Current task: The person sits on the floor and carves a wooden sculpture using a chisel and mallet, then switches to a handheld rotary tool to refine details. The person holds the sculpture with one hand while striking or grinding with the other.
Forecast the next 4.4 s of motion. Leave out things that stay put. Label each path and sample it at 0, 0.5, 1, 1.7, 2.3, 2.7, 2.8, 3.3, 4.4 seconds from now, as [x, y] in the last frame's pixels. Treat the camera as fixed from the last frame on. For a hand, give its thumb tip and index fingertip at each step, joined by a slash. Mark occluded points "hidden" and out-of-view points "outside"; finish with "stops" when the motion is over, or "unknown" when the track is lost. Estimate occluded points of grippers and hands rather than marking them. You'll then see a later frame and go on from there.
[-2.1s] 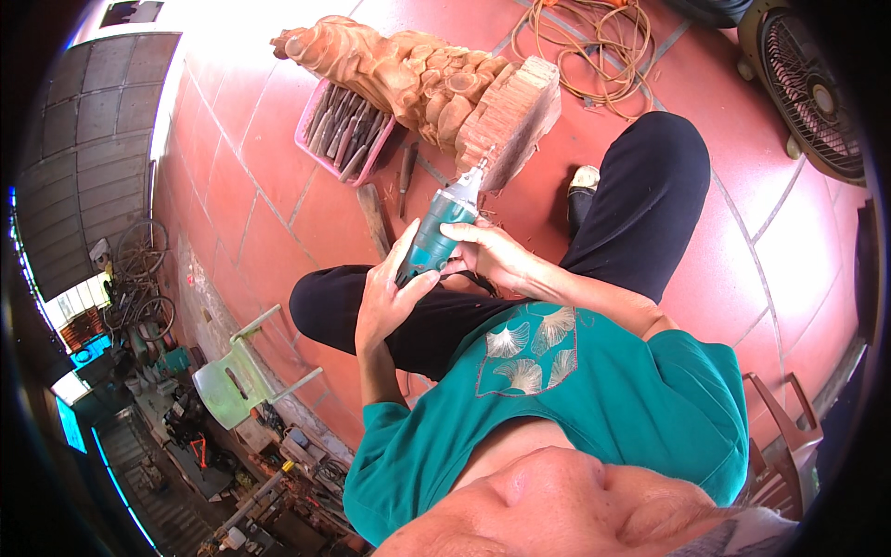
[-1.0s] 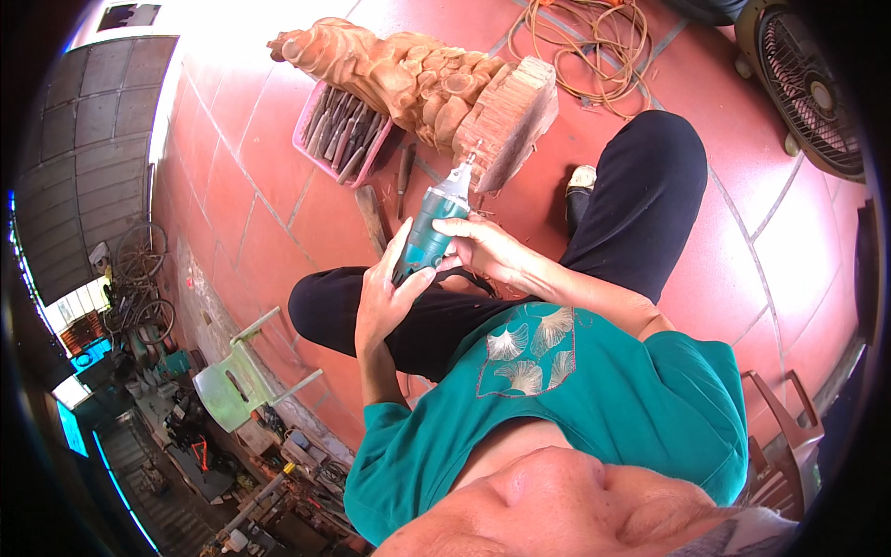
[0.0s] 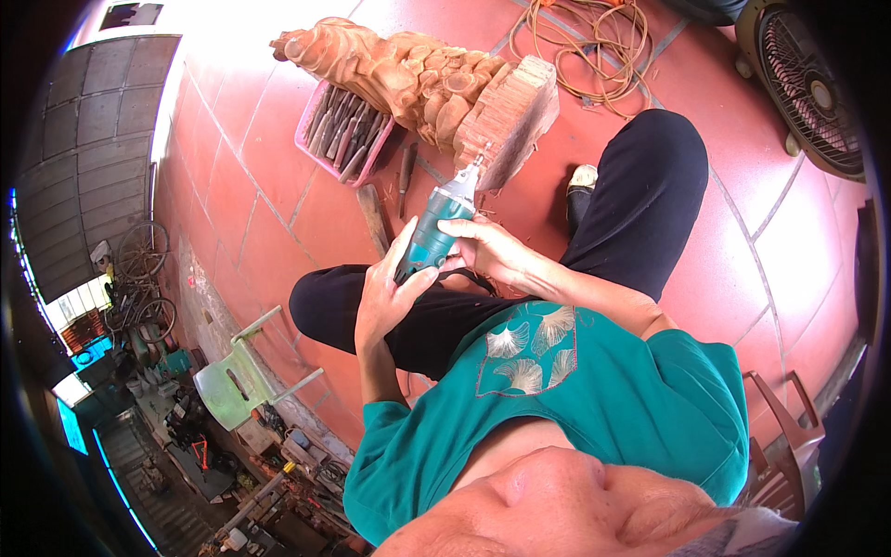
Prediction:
teal rotary grinder: [441, 223] [444, 225] [439, 221] [442, 222] [437, 220] [436, 219] [436, 219] [431, 217] [423, 213]
right hand: [443, 223]/[428, 217] [446, 222]/[431, 219] [441, 221]/[426, 214] [443, 222]/[429, 216] [440, 217]/[425, 211] [439, 215]/[424, 208] [438, 216]/[424, 209] [433, 214]/[421, 209] [427, 212]/[414, 210]

